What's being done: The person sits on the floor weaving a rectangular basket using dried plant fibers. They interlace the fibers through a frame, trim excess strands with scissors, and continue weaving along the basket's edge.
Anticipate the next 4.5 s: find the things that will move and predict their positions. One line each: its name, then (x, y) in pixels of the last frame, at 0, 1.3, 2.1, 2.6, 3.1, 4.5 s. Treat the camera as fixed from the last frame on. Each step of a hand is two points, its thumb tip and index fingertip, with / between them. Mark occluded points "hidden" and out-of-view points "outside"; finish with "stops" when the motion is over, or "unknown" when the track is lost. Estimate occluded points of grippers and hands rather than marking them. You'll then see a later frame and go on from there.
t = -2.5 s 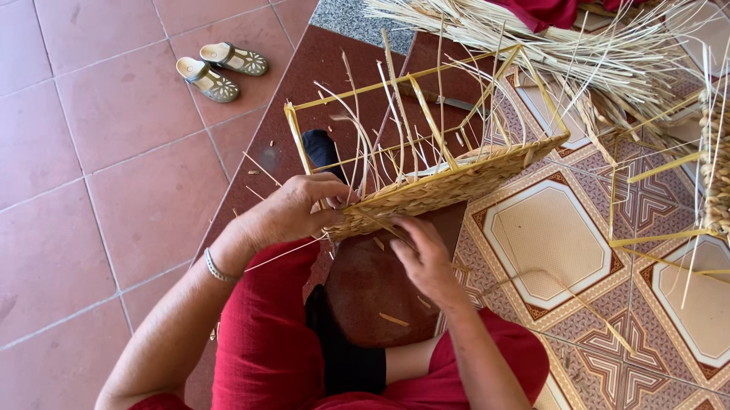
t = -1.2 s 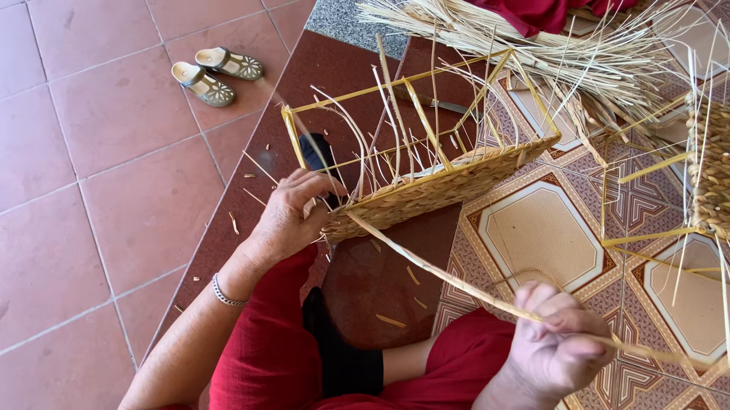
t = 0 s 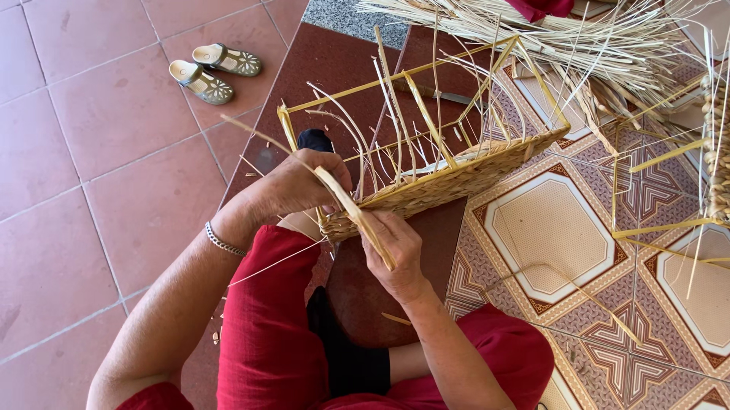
flat dried fiber weaving strand: (356, 213) (400, 245) (389, 225) (479, 240) (364, 224) (345, 231)
left hand: (347, 200)/(345, 192) (331, 208)/(351, 200) (340, 215)/(339, 207) (317, 202)/(337, 183) (341, 196)/(342, 167) (348, 203)/(356, 190)
right hand: (358, 226)/(359, 212) (446, 283)/(447, 275) (406, 235)/(405, 237) (553, 260)/(529, 263) (368, 250)/(376, 277) (350, 215)/(366, 213)

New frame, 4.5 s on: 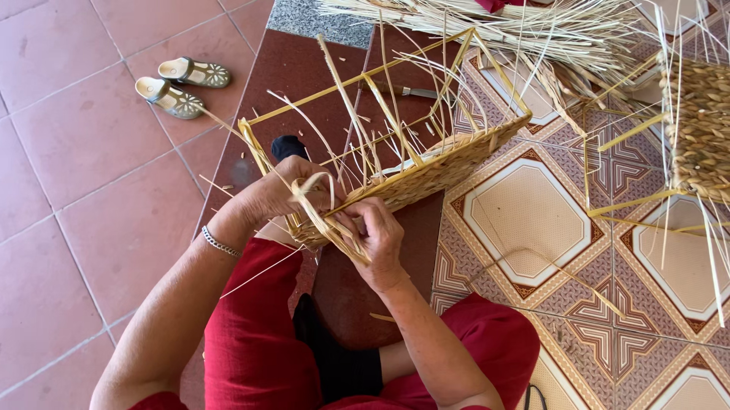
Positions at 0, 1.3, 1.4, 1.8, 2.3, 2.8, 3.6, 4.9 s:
flat dried fiber weaving strand: (331, 231) (345, 208) (347, 208) (372, 209) (393, 245) (426, 213) (344, 187) (369, 247)
left hand: (332, 203)/(338, 189) (328, 222)/(337, 191) (328, 213)/(336, 195) (330, 191)/(333, 196) (314, 199)/(332, 180) (322, 171)/(331, 154) (330, 177)/(331, 165) (333, 192)/(342, 182)
right hand: (334, 215)/(350, 212) (354, 211)/(362, 212) (356, 208)/(365, 210) (373, 207)/(386, 212) (428, 272)/(422, 264) (442, 250)/(437, 261) (369, 210)/(366, 207) (397, 278)/(396, 278)

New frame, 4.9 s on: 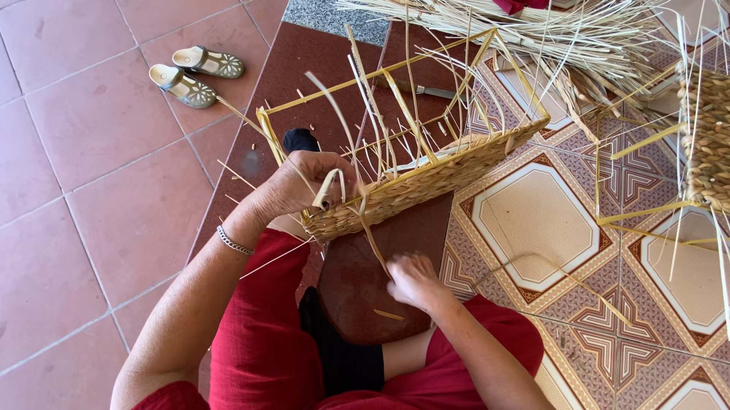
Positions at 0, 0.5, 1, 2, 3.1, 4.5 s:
flat dried fiber weaving strand: (374, 246) (365, 216) (386, 221) (369, 213) (357, 193) (379, 224)
left hand: (345, 190)/(354, 180) (342, 220)/(345, 191) (342, 209)/(341, 199) (336, 174)/(335, 153) (362, 189)/(360, 183) (353, 181)/(361, 178)
right hand: (402, 277)/(400, 278) (371, 228)/(369, 216) (390, 228)/(391, 229) (387, 248)/(389, 266) (374, 223)/(378, 204) (400, 244)/(401, 242)

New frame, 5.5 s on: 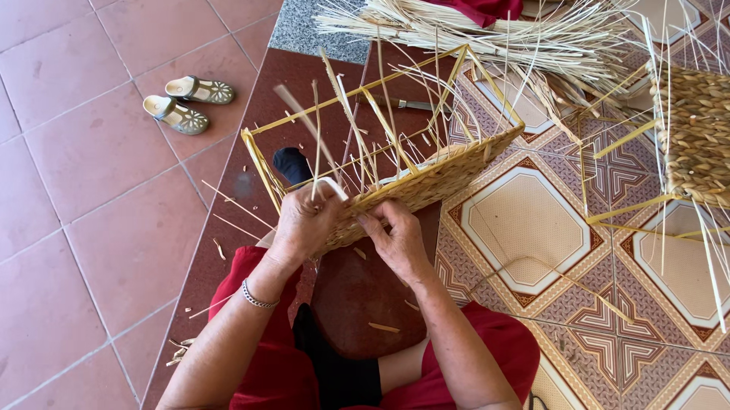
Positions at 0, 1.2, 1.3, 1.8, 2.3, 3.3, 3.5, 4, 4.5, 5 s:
flat dried fiber weaving strand: (357, 210) (386, 222) (376, 224) (343, 194) (348, 202) (339, 196) (347, 203) (375, 254) (358, 234) (375, 226)
left hand: (346, 199)/(345, 204) (314, 181)/(320, 149) (332, 186)/(334, 154) (346, 183)/(350, 172) (354, 208)/(352, 197) (339, 194)/(345, 161) (318, 226)/(313, 170) (345, 216)/(336, 204) (345, 219)/(335, 206) (338, 217)/(326, 205)
right hand: (363, 219)/(371, 224) (406, 253)/(401, 265) (392, 245)/(395, 264) (392, 208)/(386, 206) (367, 227)/(362, 211) (361, 214)/(366, 215) (376, 231)/(377, 233) (409, 312)/(405, 309) (364, 245)/(363, 231) (385, 238)/(384, 240)

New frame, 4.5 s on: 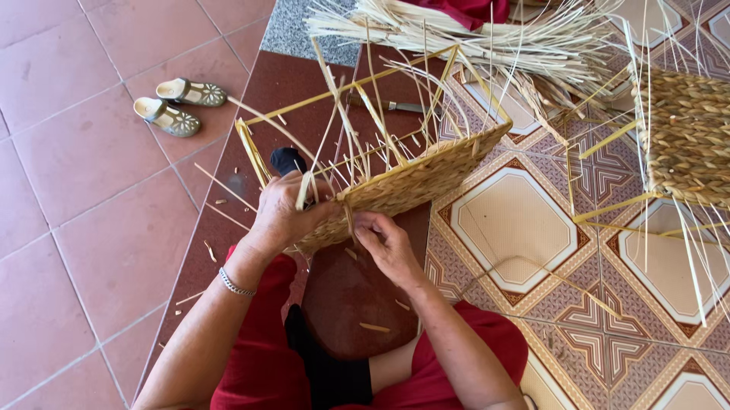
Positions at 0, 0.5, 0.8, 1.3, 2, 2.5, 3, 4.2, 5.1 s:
flat dried fiber weaving strand: (350, 225) (367, 218) (378, 240) (371, 252) (361, 238) (360, 232) (359, 230) (365, 244) (336, 232)
left hand: (337, 208)/(328, 196) (330, 206)/(319, 195) (294, 218)/(276, 207) (371, 261)/(374, 259) (358, 246)/(361, 244) (353, 236)/(357, 233) (354, 238)/(359, 235) (358, 239)/(360, 236) (311, 230)/(316, 230)
right hand: (356, 236)/(356, 222) (377, 229)/(376, 232) (389, 249)/(386, 231) (384, 265)/(382, 254) (365, 237)/(364, 233) (368, 235)/(366, 230) (365, 234)/(367, 231) (372, 236)/(368, 234) (387, 202)/(381, 205)

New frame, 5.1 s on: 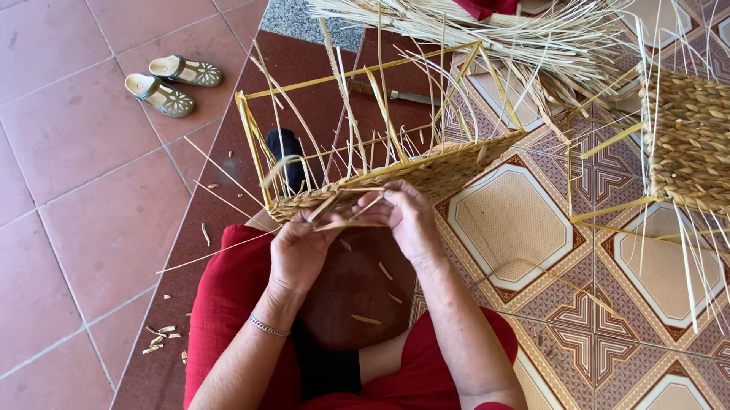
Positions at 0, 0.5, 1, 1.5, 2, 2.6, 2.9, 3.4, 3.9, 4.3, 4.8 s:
flat dried fiber weaving strand: (336, 224) (319, 250) (347, 250) (441, 215) (357, 178) (331, 170) (327, 170) (359, 173) (319, 169) (397, 212) (367, 194)
left hand: (310, 222)/(316, 222) (290, 209)/(295, 214) (343, 242)/(353, 251) (242, 177)/(243, 167) (321, 156)/(335, 131) (344, 159)/(349, 156) (353, 169)/(351, 162) (352, 183)/(351, 173) (348, 169)/(352, 165) (341, 181)/(357, 178) (353, 172)/(355, 179)
right hand: (389, 195)/(383, 198) (412, 179)/(419, 176) (358, 235)/(358, 214) (448, 216)/(435, 213) (365, 186)/(364, 210) (362, 204)/(363, 189) (363, 204)/(361, 186) (359, 206)/(361, 191) (365, 197)/(368, 199) (433, 233)/(436, 235) (363, 199)/(371, 201)

